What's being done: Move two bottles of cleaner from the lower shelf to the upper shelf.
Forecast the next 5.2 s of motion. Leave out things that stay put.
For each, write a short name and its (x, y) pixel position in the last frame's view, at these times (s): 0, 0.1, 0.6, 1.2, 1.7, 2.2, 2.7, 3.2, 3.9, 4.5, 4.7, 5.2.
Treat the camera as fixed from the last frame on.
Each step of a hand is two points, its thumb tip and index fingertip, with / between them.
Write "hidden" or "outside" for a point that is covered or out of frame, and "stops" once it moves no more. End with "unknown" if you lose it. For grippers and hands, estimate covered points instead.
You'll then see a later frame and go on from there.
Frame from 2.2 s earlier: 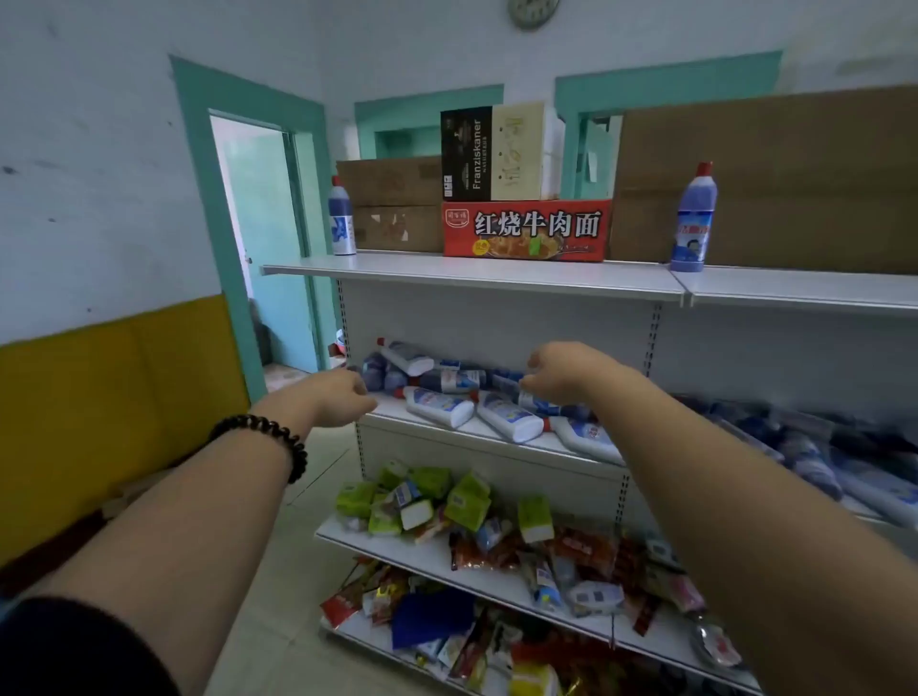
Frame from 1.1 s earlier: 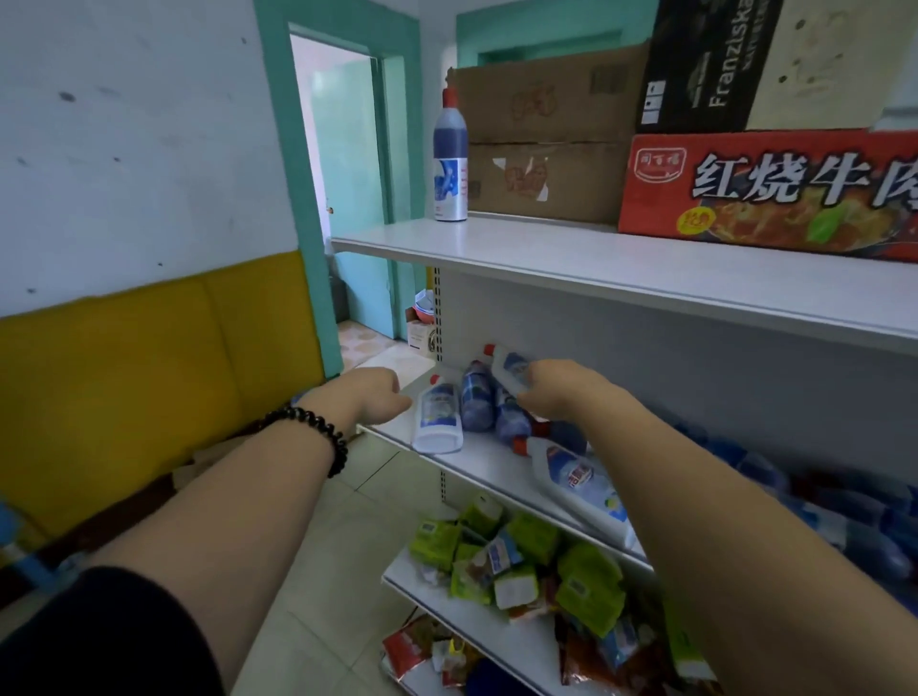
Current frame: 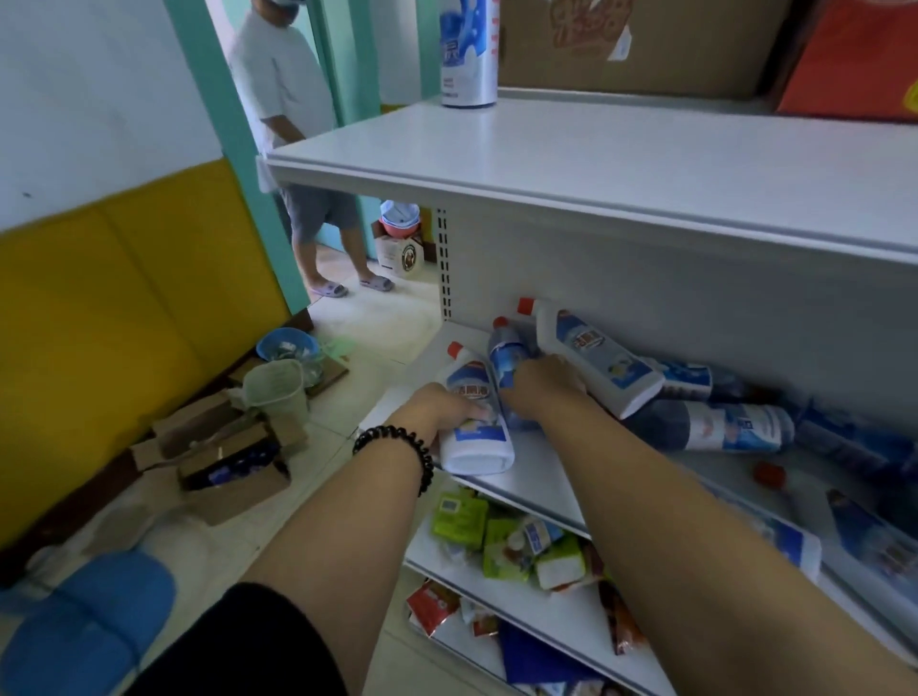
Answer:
white angled-neck cleaner bottle: (472, 412) (469, 410) (427, 404) (420, 393) (432, 558) outside hidden hidden hidden hidden hidden hidden
purple-blue cleaner bottle with cartoon label: (508, 362) (504, 363) (481, 405) (502, 398) (563, 590) hidden hidden hidden hidden hidden hidden hidden
left hand: (498, 419)/(466, 418) (494, 417)/(463, 414) (441, 396)/(423, 407) (420, 362)/(422, 375) (428, 477)/(435, 486) outside unknown
right hand: (506, 393)/(534, 372) (495, 396)/(531, 364) (460, 401)/(503, 394) (486, 375)/(503, 386) (575, 497)/(538, 513) outside unknown

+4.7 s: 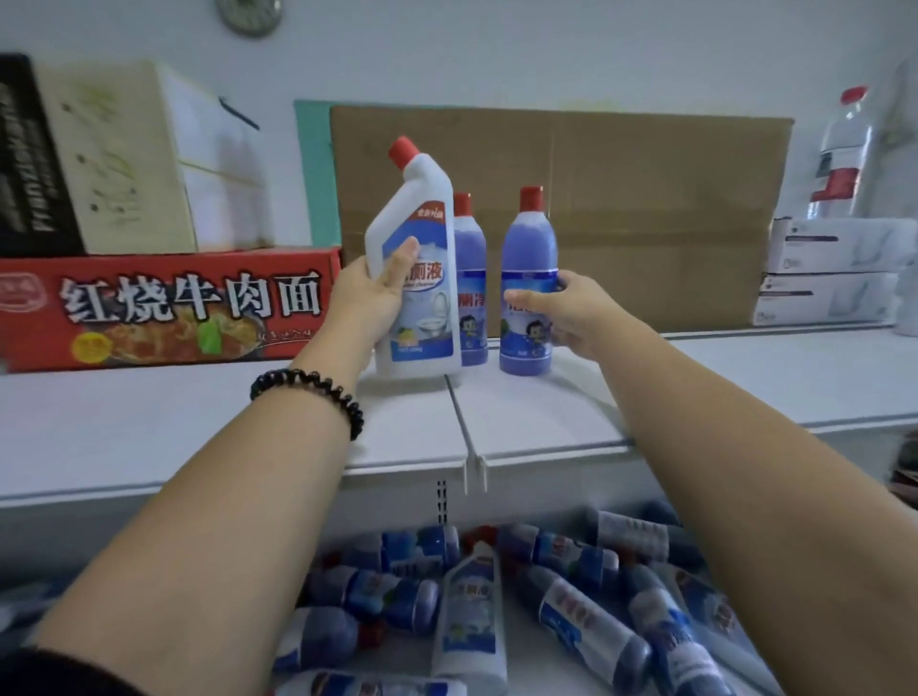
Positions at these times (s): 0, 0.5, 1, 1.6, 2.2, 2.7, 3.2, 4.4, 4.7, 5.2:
white angled-neck cleaner bottle: (417, 267) (442, 281) (444, 279) (573, 284) outside outside outside stops
left hand: (420, 236)/(417, 262) (439, 254)/(436, 275) (453, 267)/(438, 277) (571, 281)/(556, 266) outside outside outside/(901, 263) outside/(873, 293) outside/(840, 345) outside/(873, 405)
right hand: (499, 300)/(518, 288) (495, 318)/(513, 293) (495, 316)/(514, 291) (628, 371)/(627, 375) outside outside outside outside outside outside

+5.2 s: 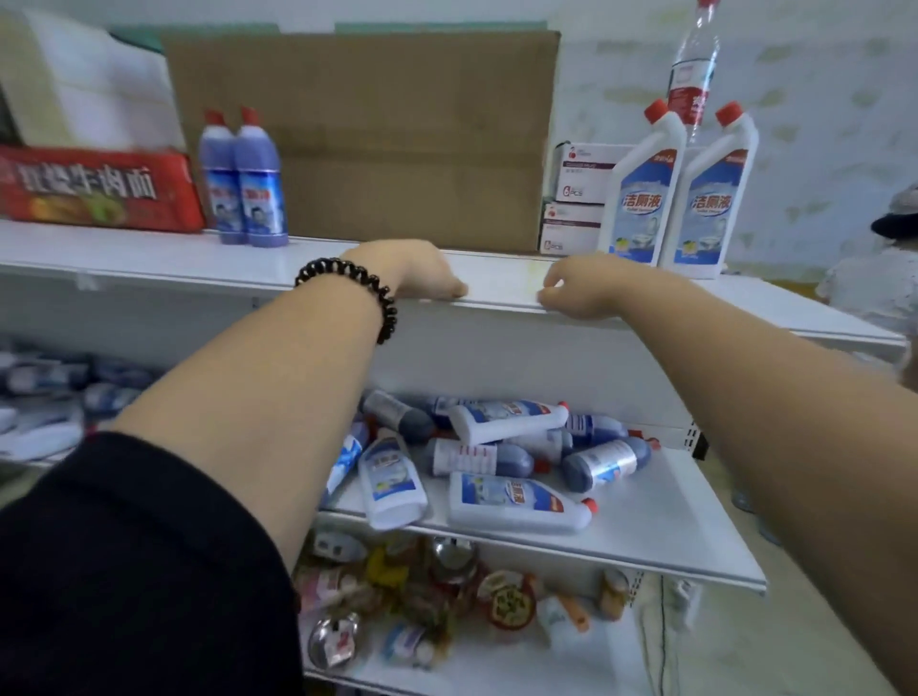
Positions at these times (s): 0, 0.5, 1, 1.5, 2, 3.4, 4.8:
left hand: (465, 283)/(434, 296) (110, 325)/(109, 310) outside outside outside outside outside
right hand: (543, 286)/(553, 285) (244, 298)/(271, 287) outside outside outside outside/(21, 348) outside

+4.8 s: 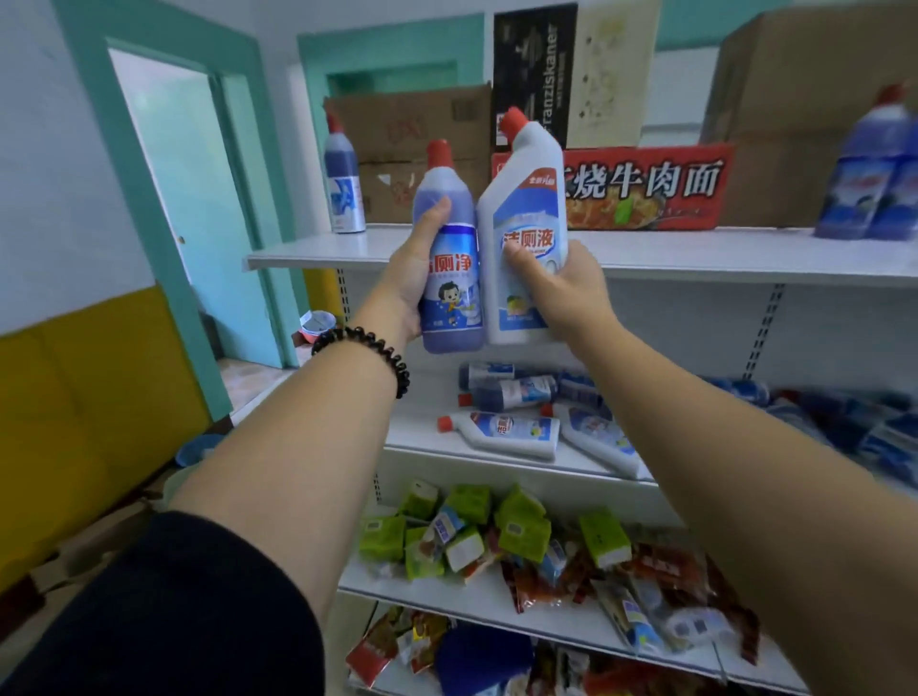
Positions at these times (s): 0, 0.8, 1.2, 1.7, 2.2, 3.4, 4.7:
white angled-neck cleaner bottle: (524, 234) (623, 147) (795, 175) outside outside outside outside
purple-blue cleaner bottle with cartoon label: (448, 251) (527, 160) (650, 189) outside outside outside outside
left hand: (457, 207)/(481, 239) (559, 116)/(558, 146) (683, 145)/(674, 166) outside outside outside outside
right hand: (506, 243)/(520, 248) (596, 156)/(620, 163) (761, 183)/(792, 189) outside outside outside outside

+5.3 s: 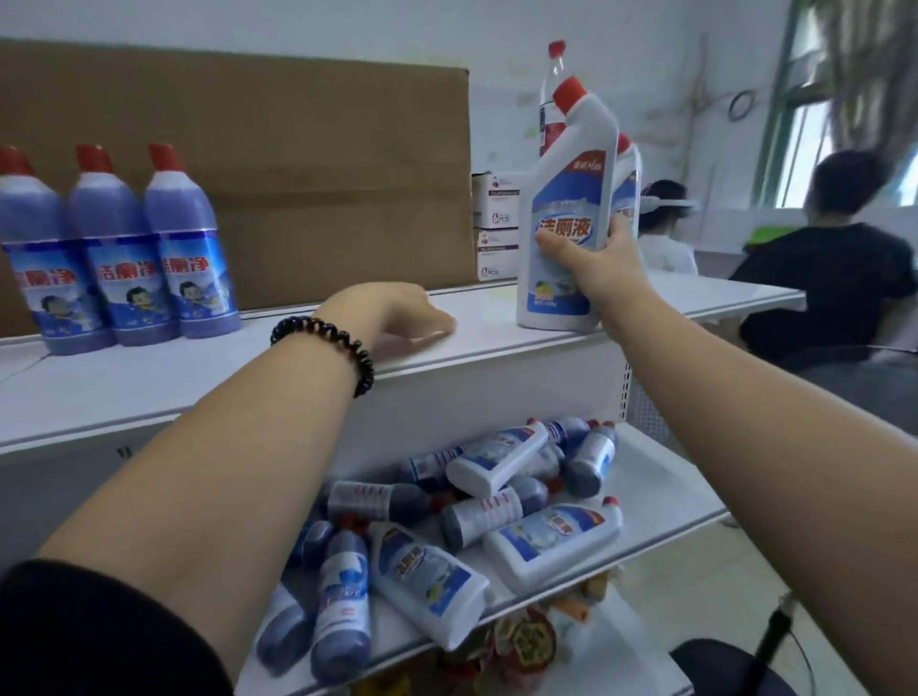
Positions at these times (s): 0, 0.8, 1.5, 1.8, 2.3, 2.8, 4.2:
white angled-neck cleaner bottle: (568, 215) (532, 218) (520, 218) (514, 220) (522, 220) (526, 220) (549, 217)
left hand: (457, 326)/(417, 341) (485, 302)/(450, 306) (489, 302)/(455, 308) (488, 302)/(455, 306) (486, 302)/(453, 306) (486, 304)/(453, 311) (347, 376)/(335, 359)
right hand: (537, 233)/(572, 218) (512, 242)/(523, 215) (514, 171)/(533, 155) (508, 154)/(521, 156) (519, 153)/(536, 155) (521, 174)/(536, 161) (365, 371)/(367, 375)

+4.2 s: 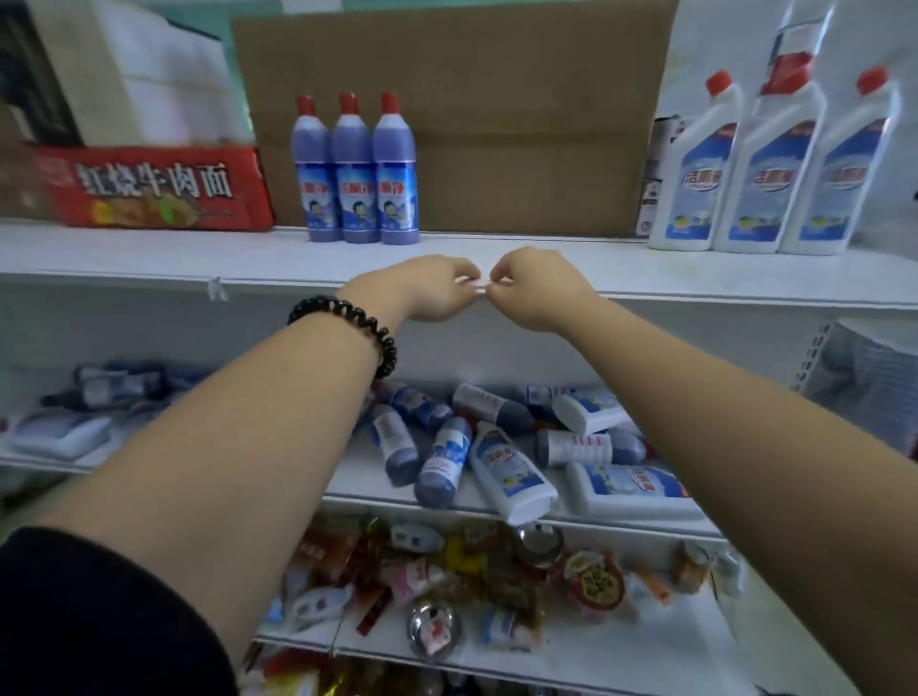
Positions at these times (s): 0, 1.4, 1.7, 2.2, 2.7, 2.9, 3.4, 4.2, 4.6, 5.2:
white angled-neck cleaner bottle: hidden (50, 428) (50, 428) (46, 427) (42, 430) (41, 424) (71, 389) outside outside outside
dark blue cleaner bottle with white label: hidden (85, 391) (85, 391) (102, 386) (96, 382) (67, 376) (20, 369) outside outside outside
left hand: (479, 286)/(477, 274) outside outside (62, 381)/(70, 388) (76, 374)/(85, 379) (48, 375)/(49, 375) (17, 351)/(25, 340) outside outside outside
right hand: (492, 284)/(496, 290) outside/(13, 380) (21, 392)/(50, 377) (25, 443)/(78, 425) (16, 446)/(76, 431) (26, 443)/(75, 414) (49, 405)/(91, 397) outside outside outside

